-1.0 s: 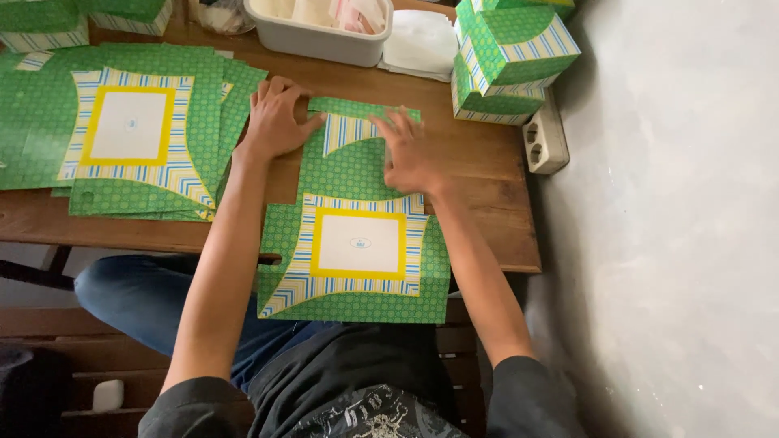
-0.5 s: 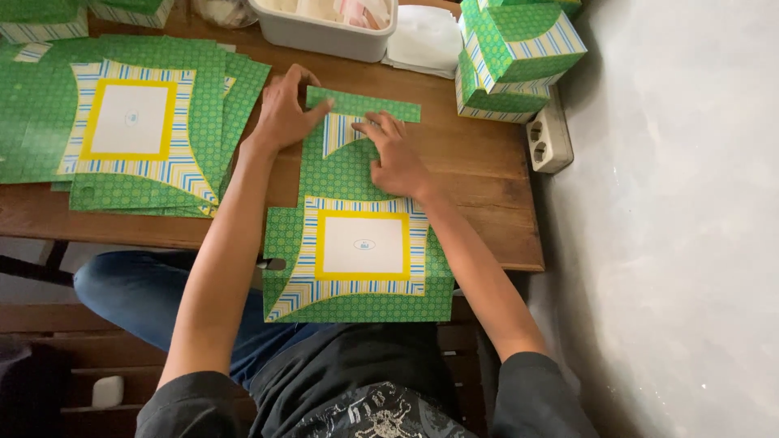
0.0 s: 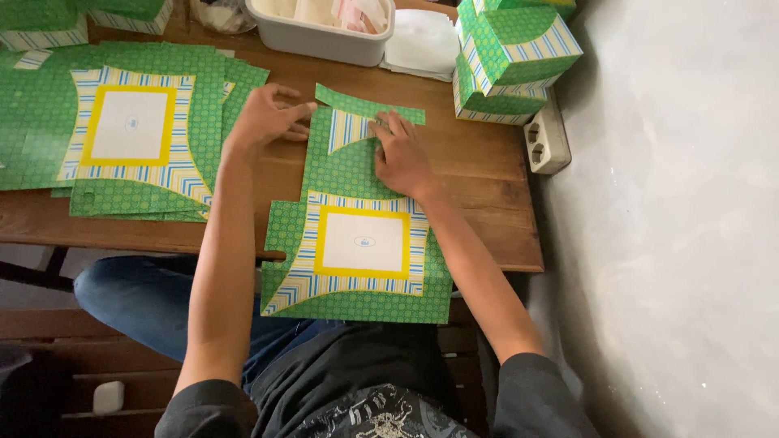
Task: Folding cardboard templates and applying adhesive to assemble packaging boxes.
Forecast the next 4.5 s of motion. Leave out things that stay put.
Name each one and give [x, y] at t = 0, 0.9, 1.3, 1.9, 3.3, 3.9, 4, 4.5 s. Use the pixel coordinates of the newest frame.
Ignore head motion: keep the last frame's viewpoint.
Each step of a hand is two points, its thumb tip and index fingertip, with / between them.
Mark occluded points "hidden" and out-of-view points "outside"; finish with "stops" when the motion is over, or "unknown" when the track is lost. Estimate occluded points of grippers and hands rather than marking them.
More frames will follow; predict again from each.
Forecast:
green patterned cardboard box template: [363, 215] [364, 215] [363, 214] [363, 214] [386, 216] stops
left hand: [315, 107]/[299, 96] [332, 122]/[335, 104] [338, 149]/[340, 117] [338, 152]/[344, 131] [340, 135]/[332, 102] [346, 169]/[336, 101] [346, 155]/[336, 104] [337, 132]/[332, 100]
right hand: [379, 147]/[368, 124] [349, 154]/[344, 120] [342, 149]/[344, 110] [336, 161]/[345, 116] [351, 165]/[347, 124] stops

